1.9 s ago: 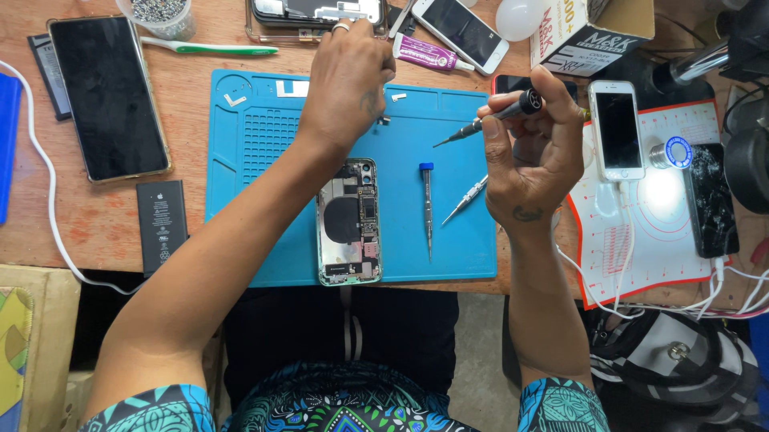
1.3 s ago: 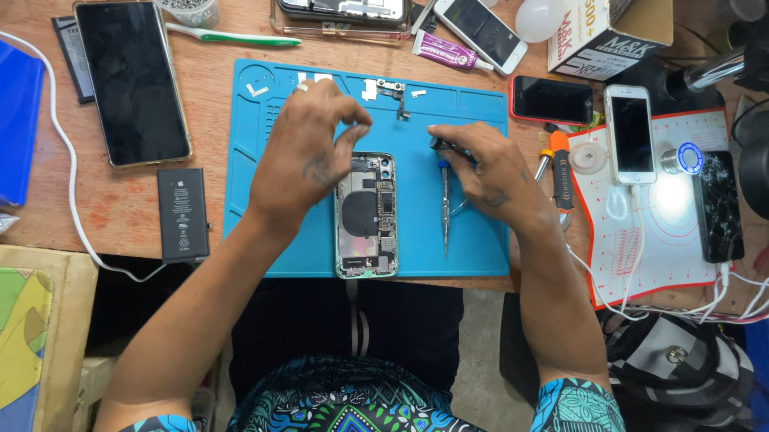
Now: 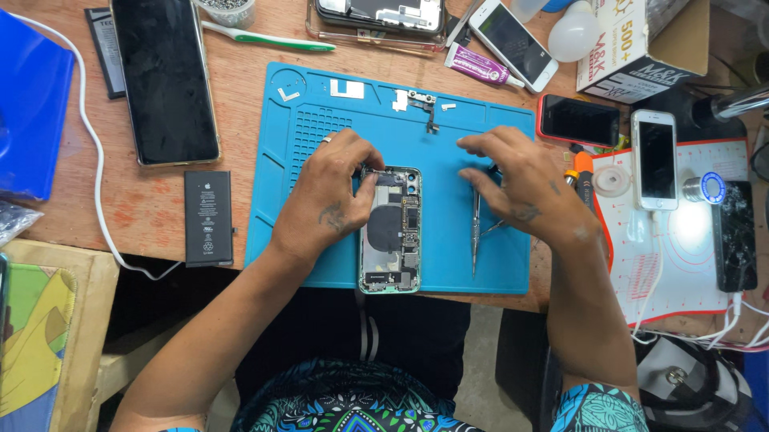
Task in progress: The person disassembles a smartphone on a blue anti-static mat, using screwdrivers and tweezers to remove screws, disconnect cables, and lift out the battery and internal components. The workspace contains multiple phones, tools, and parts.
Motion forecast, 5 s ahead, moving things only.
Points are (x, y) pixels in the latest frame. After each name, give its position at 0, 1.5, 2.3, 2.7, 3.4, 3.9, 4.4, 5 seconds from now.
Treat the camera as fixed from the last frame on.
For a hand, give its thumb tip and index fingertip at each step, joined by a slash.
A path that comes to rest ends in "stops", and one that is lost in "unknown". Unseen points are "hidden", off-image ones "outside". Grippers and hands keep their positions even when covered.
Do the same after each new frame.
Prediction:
metal tweezers: hidden hidden hidden hidden (527, 83) hidden hidden (505, 166)
left hand: (376, 179)/(378, 174) (384, 190)/(380, 181) (386, 196)/(383, 190) (389, 194)/(386, 189) (386, 190)/(380, 185) (385, 183)/(379, 178) (370, 153)/(380, 155) (373, 159)/(386, 150)
right hand: (463, 179)/(461, 148) (574, 202)/(574, 185) (602, 247)/(609, 235) (578, 234)/(581, 219) (515, 76)/(509, 65) (468, 2)/outside unknown

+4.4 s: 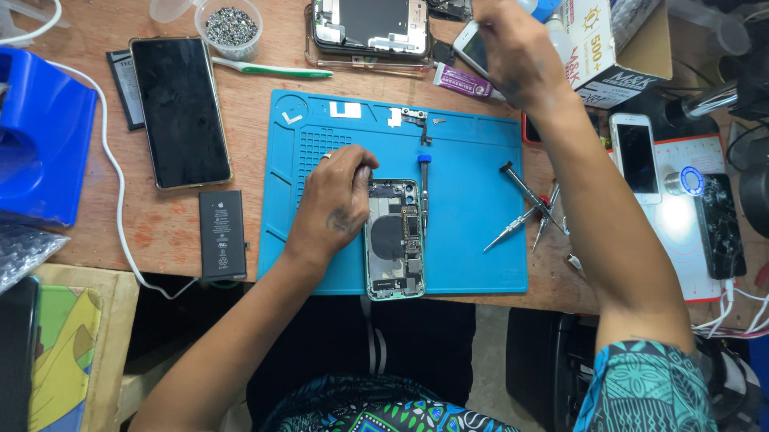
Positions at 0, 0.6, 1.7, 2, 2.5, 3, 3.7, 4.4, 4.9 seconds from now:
metal tweezers: hidden (486, 171) (485, 180) (476, 192) (469, 194) (474, 194) (479, 184) (470, 198) (468, 207)
left hand: (365, 167)/(373, 169) (368, 172)/(379, 164) (408, 260)/(416, 236) (407, 259)/(420, 228) (408, 260)/(418, 230) (407, 260)/(418, 230) (408, 259)/(418, 230) (407, 259)/(417, 232) (407, 256)/(414, 237)

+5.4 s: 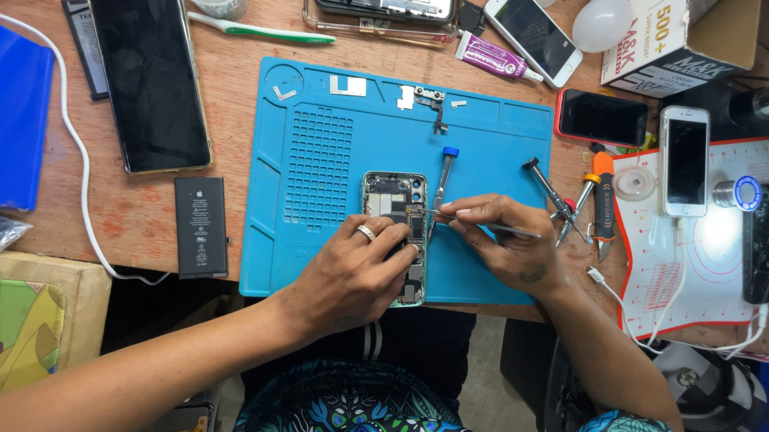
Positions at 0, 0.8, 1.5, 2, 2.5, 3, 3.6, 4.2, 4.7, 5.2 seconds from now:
metal tweezers: (481, 222) (479, 221) (476, 206) (477, 215) (471, 233) (478, 218) (476, 215) (474, 224) (473, 224) (478, 211)
right hand: (459, 226)/(463, 221) (456, 225)/(459, 216) (451, 208)/(453, 201) (450, 221)/(444, 206) (445, 240)/(440, 217) (449, 226)/(447, 207) (446, 222)/(444, 205) (450, 237)/(440, 209) (451, 236)/(441, 212) (448, 217)/(443, 202)

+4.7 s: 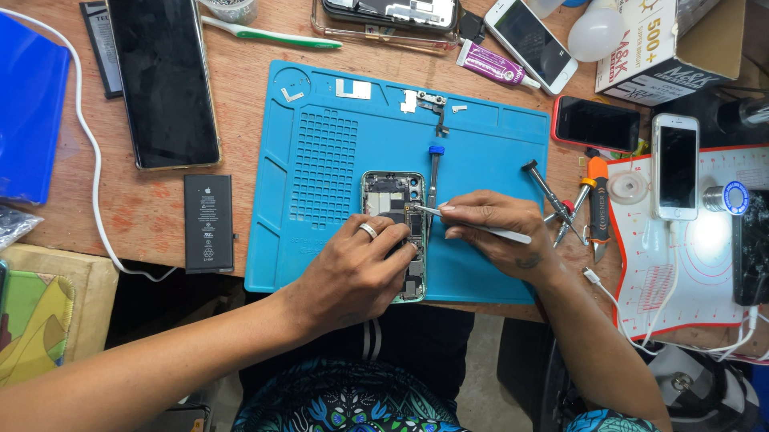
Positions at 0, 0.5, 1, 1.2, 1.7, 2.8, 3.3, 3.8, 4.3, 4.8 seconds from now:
opened smartphone chassis: (394, 238) (394, 237) (393, 238) (395, 237) (393, 239) (394, 242) (395, 249) (397, 255) stops
black-capped screwdriver: (552, 197) (552, 197) (552, 197) (552, 197) (552, 197) (552, 197) (552, 197) (552, 197) (548, 201) (527, 168)
metal tweezers: (473, 223) (478, 210) (474, 222) (471, 223) (473, 214) (498, 192) (468, 222) stops
left hand: (399, 266)/(408, 247) (398, 267)/(408, 246) (398, 266)/(407, 247) (398, 266)/(407, 246) (398, 266)/(408, 247) (360, 195)/(371, 169) (368, 202)/(373, 178) (365, 202)/(373, 182) stops
right hand: (452, 235)/(443, 211) (449, 216)/(444, 202) (450, 228)/(438, 208) (449, 232)/(438, 209) (448, 222)/(444, 199) (483, 196)/(505, 149) (471, 220)/(475, 177) (596, 210)/(595, 190) (533, 210)/(545, 181) (523, 175)/(527, 138)

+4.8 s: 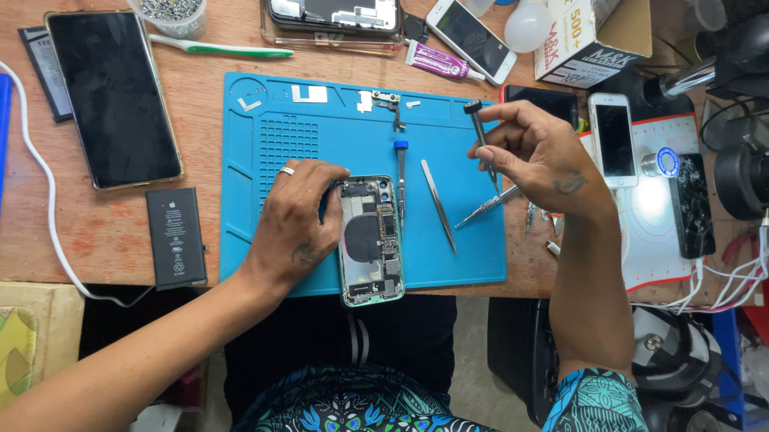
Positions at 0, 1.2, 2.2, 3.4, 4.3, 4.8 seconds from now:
black-capped screwdriver: (484, 146) (528, 205) (511, 199) hidden (529, 205) (529, 205)
blue-capped screwdriver: (401, 187) (401, 187) (401, 187) (401, 187) (412, 194) (435, 168)
silver screwdriver with red cap: (490, 204) (524, 222) hidden hidden (537, 210) (537, 210)
yellow-capped screwdriver: (531, 214) (538, 203) (538, 205) hidden (544, 205) (544, 205)
metal tweezers: (439, 205) (439, 205) (439, 205) (507, 181) stops
left hand: (335, 193)/(342, 176) (337, 196)/(340, 186) (336, 198)/(339, 191) (336, 200)/(340, 187) (312, 191)/(326, 184) (335, 192)/(334, 179)
right hand: (481, 154)/(481, 120) (522, 205)/(536, 188) (509, 205)/(528, 194) (503, 198)/(507, 186) (407, 190)/(407, 179) (428, 173)/(436, 119)

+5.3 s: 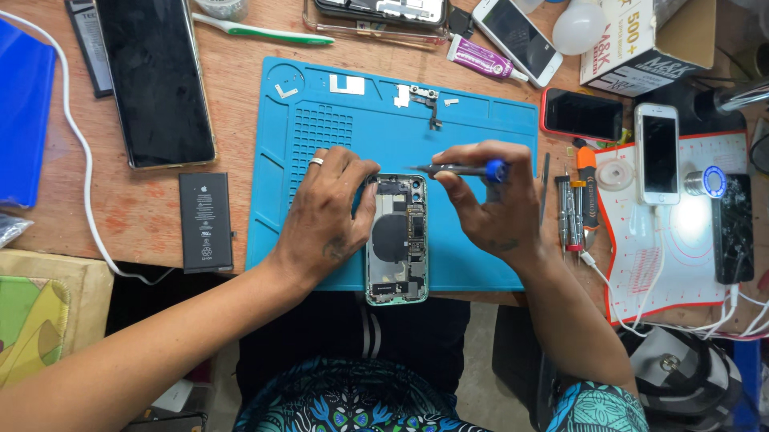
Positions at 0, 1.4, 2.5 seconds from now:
opened smartphone chassis: (396, 239) (421, 266) (426, 265)
blue-capped screwdriver: (459, 169) (488, 173) (491, 163)
left hand: (373, 189)/(373, 173) (404, 161)/(406, 147) (415, 307)/(417, 284)
right hand: (439, 178)/(470, 148) (470, 177)/(527, 129) (475, 163)/(532, 110)

